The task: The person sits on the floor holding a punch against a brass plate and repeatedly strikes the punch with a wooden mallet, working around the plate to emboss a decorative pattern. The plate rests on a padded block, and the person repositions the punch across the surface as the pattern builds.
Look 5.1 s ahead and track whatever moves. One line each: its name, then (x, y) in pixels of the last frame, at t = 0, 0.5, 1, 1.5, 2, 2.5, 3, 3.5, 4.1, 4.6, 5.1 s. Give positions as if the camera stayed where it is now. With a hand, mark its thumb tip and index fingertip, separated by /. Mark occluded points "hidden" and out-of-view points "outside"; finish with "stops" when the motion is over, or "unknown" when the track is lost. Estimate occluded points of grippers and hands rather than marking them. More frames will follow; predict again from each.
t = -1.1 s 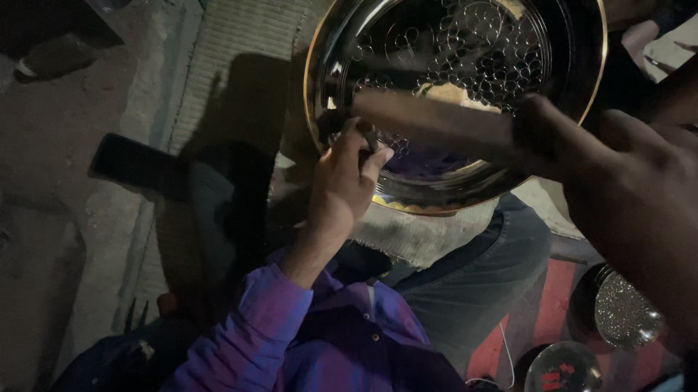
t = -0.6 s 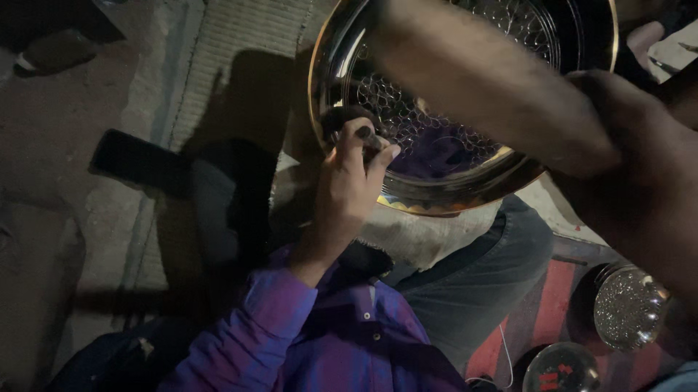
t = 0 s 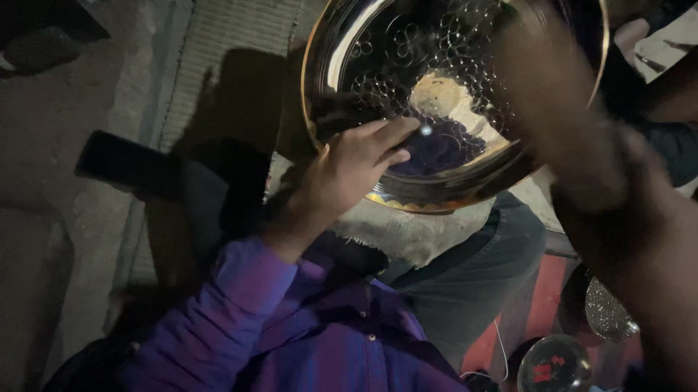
wooden mallet: (556, 114) (557, 198) (513, 262) (472, 183) (471, 141) (464, 115) (485, 113) (464, 132) (527, 180) (495, 232) (509, 249)
metal punch: (417, 132) (444, 147) (431, 192) (386, 131) (377, 144) (376, 134) (371, 140) (375, 147) (434, 146) (435, 183) (459, 163)
left hand: (406, 152)/(420, 122) (414, 157)/(448, 142) (413, 179)/(448, 188) (391, 154)/(384, 117) (392, 152)/(386, 116) (392, 151)/(379, 138) (396, 148)/(377, 129) (399, 152)/(384, 127) (418, 163)/(445, 135) (432, 179)/(455, 179) (425, 180)/(476, 163)
right hand: (559, 173)/(547, 150) (503, 250)/(533, 220) (456, 273)/(497, 249) (492, 228)/(507, 191) (541, 182)/(558, 114) (538, 170)/(531, 101) (572, 143)/(555, 83) (559, 138)/(545, 85) (549, 235)/(584, 191) (466, 262)/(506, 246) (450, 288)/(499, 267)

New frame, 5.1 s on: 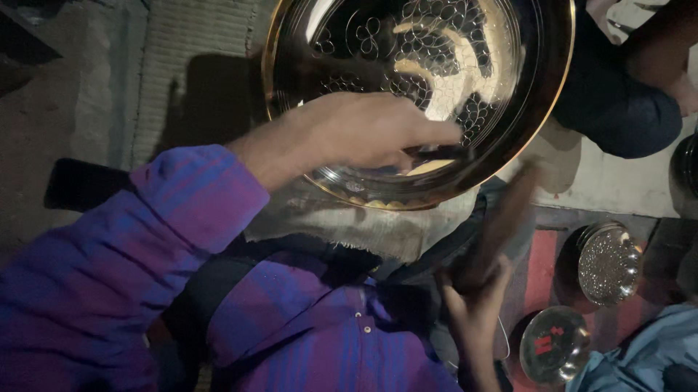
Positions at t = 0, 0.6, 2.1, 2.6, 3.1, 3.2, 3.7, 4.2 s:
wooden mallet: (498, 229) (524, 251) (532, 149) (511, 170) (577, 250) (516, 235) (488, 238) (526, 262)
metal punch: (438, 151) (428, 174) (431, 140) (423, 153) (457, 178) (460, 181) (461, 196) (462, 195)
left hand: (407, 171)/(455, 150) (404, 178)/(444, 173) (426, 163)/(428, 130) (432, 165)/(454, 134) (433, 185)/(474, 171) (435, 181)/(476, 174) (434, 200)/(482, 194) (434, 195)/(476, 193)
right hand: (444, 274)/(491, 248) (442, 267)/(498, 257) (535, 203)/(579, 180) (546, 212)/(579, 195) (494, 263)/(539, 249) (482, 270)/(516, 246) (455, 284)/(497, 257) (445, 286)/(507, 269)

